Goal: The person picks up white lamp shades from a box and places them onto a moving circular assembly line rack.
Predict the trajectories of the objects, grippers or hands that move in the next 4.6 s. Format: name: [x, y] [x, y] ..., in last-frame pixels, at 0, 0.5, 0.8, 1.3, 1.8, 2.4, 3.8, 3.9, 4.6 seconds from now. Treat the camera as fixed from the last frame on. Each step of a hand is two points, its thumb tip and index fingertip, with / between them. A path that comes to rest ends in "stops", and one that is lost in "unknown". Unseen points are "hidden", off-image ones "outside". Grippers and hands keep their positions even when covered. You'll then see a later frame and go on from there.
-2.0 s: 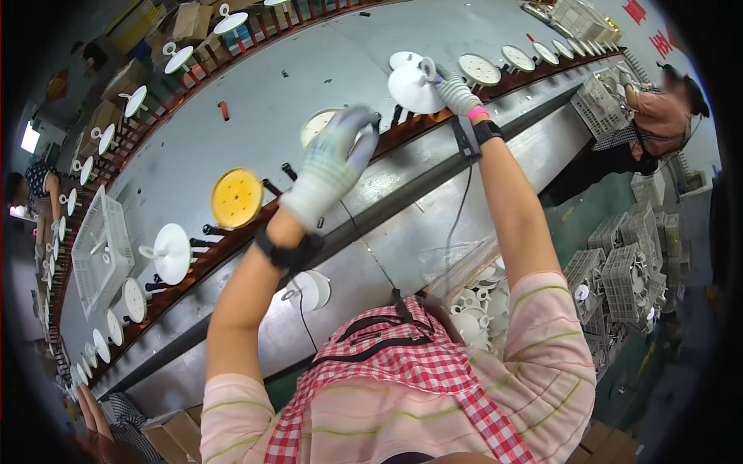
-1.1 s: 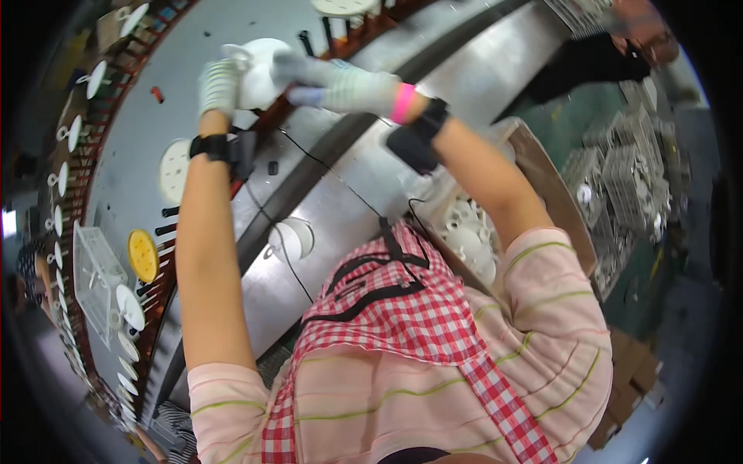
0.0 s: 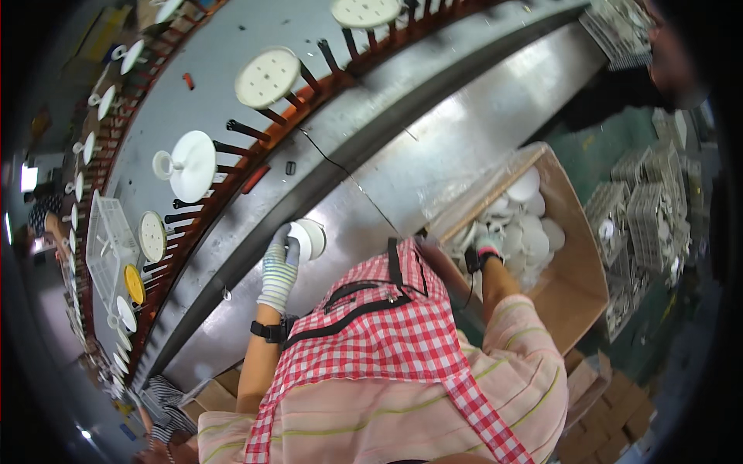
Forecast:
white lamp shade with ring: hidden [509, 207] [453, 57] [348, 20] [297, 78] [113, 392] stops
left hand: [293, 238]/[288, 226] [315, 227]/[310, 215] [330, 193]/[327, 178] [338, 73]/[334, 57] [289, 53]/[276, 57] [363, 181]/[333, 140] [321, 207]/[346, 200] [312, 199]/[341, 194] [364, 267]/[375, 234]
right hand: [482, 235]/[486, 232] [523, 197]/[526, 192] [487, 44]/[480, 30] [363, 9]/outside [291, 52]/[302, 43] [322, 14]/[297, 17] [222, 179]/[227, 168] [227, 180]/[231, 167] [304, 183]/[312, 178]

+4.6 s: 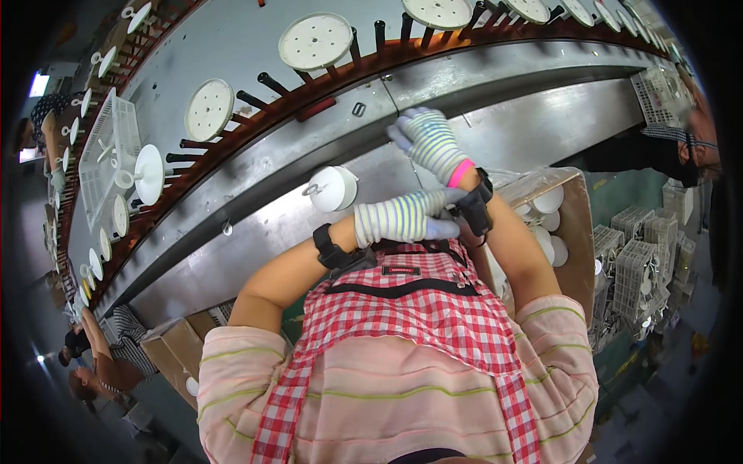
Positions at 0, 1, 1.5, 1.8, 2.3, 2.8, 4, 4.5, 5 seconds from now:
white lamp shade with ring: [329, 188] [299, 114] [263, 91] [249, 108] [144, 165] stops
white lamp shade with ring: hidden hidden hidden hidden hidden hidden [578, 227] [511, 145] [308, 64]
left hand: [452, 226]/[466, 199] [275, 118]/[276, 94] [276, 54]/[267, 51] [252, 71]/[245, 62] [266, 143]/[230, 121] [431, 142]/[412, 99] [385, 195]/[380, 178] [457, 132]/[459, 105] [279, 35]/[275, 36]
right hand: [401, 125]/[409, 125] [339, 102]/[321, 78] [272, 63]/[262, 47] [239, 62]/[256, 58] [237, 83]/[240, 74] outside/[384, 0] [578, 234]/[575, 240] [502, 178]/[506, 138] [306, 49]/[309, 34]

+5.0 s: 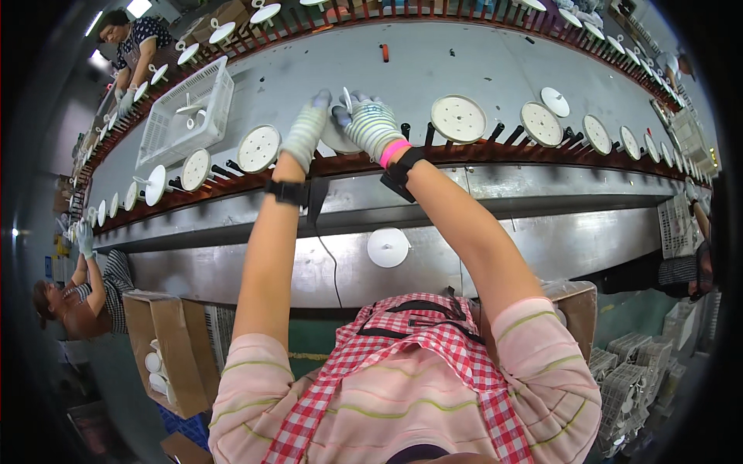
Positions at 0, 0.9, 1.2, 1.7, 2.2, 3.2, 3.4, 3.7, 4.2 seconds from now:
white lamp shade with ring: [341, 130] [248, 137] [186, 136] [83, 214] stops
white lamp shade with ring: hidden hidden hidden [547, 324] [436, 164] [144, 166] [146, 153] [193, 141] [127, 223]
left hand: [324, 91]/[320, 89] [225, 133]/[226, 128] [171, 142]/[170, 144] [195, 148]/[191, 155] [272, 117]/[283, 105] [216, 133]/[211, 131] [197, 146]/[201, 149] [171, 137]/[176, 131] [176, 173]/[195, 188]
right hand: [344, 112]/[351, 98] [456, 223]/[450, 203] [556, 312]/[551, 311] [563, 319]/[562, 313] [493, 184]/[493, 159] [220, 111]/[235, 118] [213, 148]/[219, 143] [428, 284]/[409, 276] [510, 300]/[506, 305]

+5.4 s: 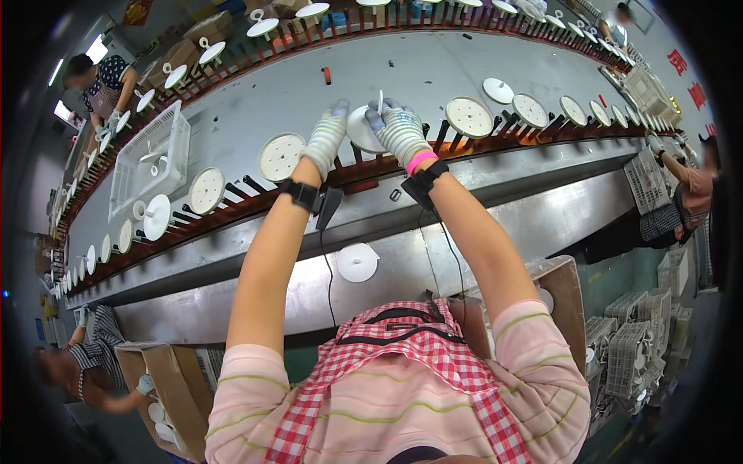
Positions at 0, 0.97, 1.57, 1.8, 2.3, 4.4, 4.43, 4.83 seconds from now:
white lamp shade with ring: [369, 128] [222, 153] [221, 162] stops
white lamp shade with ring: hidden hidden hidden [539, 310] [522, 153] [154, 194] stops
left hand: [345, 98]/[341, 105] [217, 155]/[218, 147] [253, 201]/[238, 195] [301, 225]/[298, 219] [447, 151]/[444, 135] [217, 198]/[210, 195] [226, 202]/[220, 199] [221, 206]/[226, 203]
right hand: [373, 112]/[378, 103] [422, 249]/[405, 248] [510, 299]/[518, 302] [530, 307]/[533, 315] [499, 172]/[489, 160] [518, 347]/[519, 341] [521, 350]/[522, 344] [582, 254]/[582, 249]

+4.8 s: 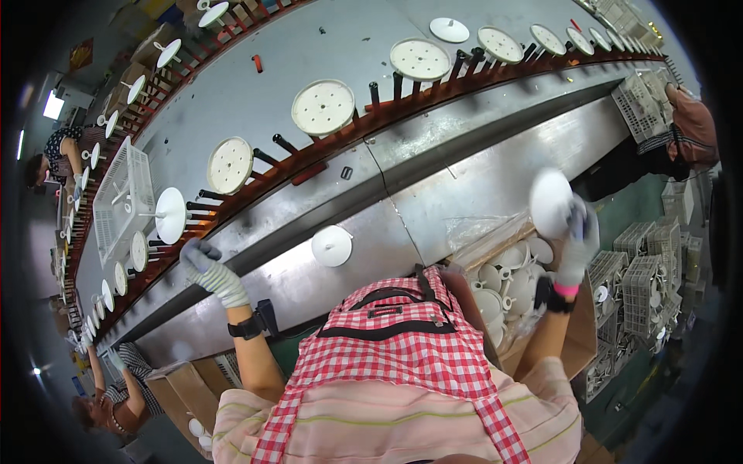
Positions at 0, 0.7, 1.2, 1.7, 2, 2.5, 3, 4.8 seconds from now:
white lamp shade with ring: [550, 203] [345, 96] [307, 118] [106, 282] stops
white lamp shade with ring: hidden hidden hidden hidden hidden [566, 281] [435, 83] [144, 255]
left hand: [192, 241]/[197, 234] [340, 65]/[331, 68] [294, 90]/[277, 83] [213, 186]/[205, 178] [262, 224]/[258, 214] [276, 239]/[275, 229] [360, 153]/[367, 142] [318, 204]/[319, 193]
right hand: [577, 206]/[577, 198] [367, 80]/[364, 68] [306, 85]/[321, 84] [507, 205]/[501, 198] [520, 277]/[528, 276] [576, 286]/[579, 288] [445, 47]/[446, 42] [523, 251]/[526, 244]

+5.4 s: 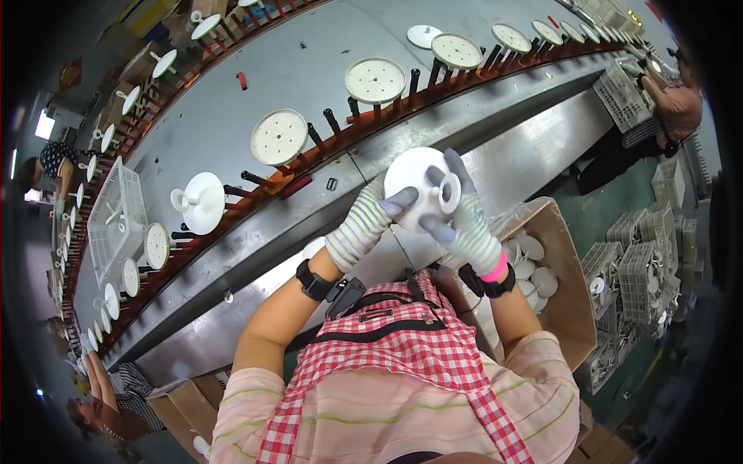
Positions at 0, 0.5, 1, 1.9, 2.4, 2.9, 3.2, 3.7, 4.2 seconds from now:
white lamp shade with ring: [420, 189] [415, 66] [364, 97] [241, 125] [175, 228] stops
white lamp shade with ring: hidden hidden hidden hidden hidden [496, 262] [563, 208] [402, 74] [360, 111]
left hand: [416, 190]/[416, 170] [370, 165]/[374, 153] [358, 57]/[352, 74] [218, 124]/[209, 121] [238, 223]/[217, 208] [250, 275]/[237, 261] [252, 251]/[251, 238] [349, 111]/[347, 95] [352, 90]/[348, 87]
right hand: [437, 202]/[442, 166] [420, 52]/[426, 46] [372, 71]/[370, 64] [501, 260]/[494, 269] [469, 246]/[471, 240] [490, 251]/[486, 245] [583, 218]/[587, 209] [401, 53]/[401, 49] [362, 79]/[372, 77]

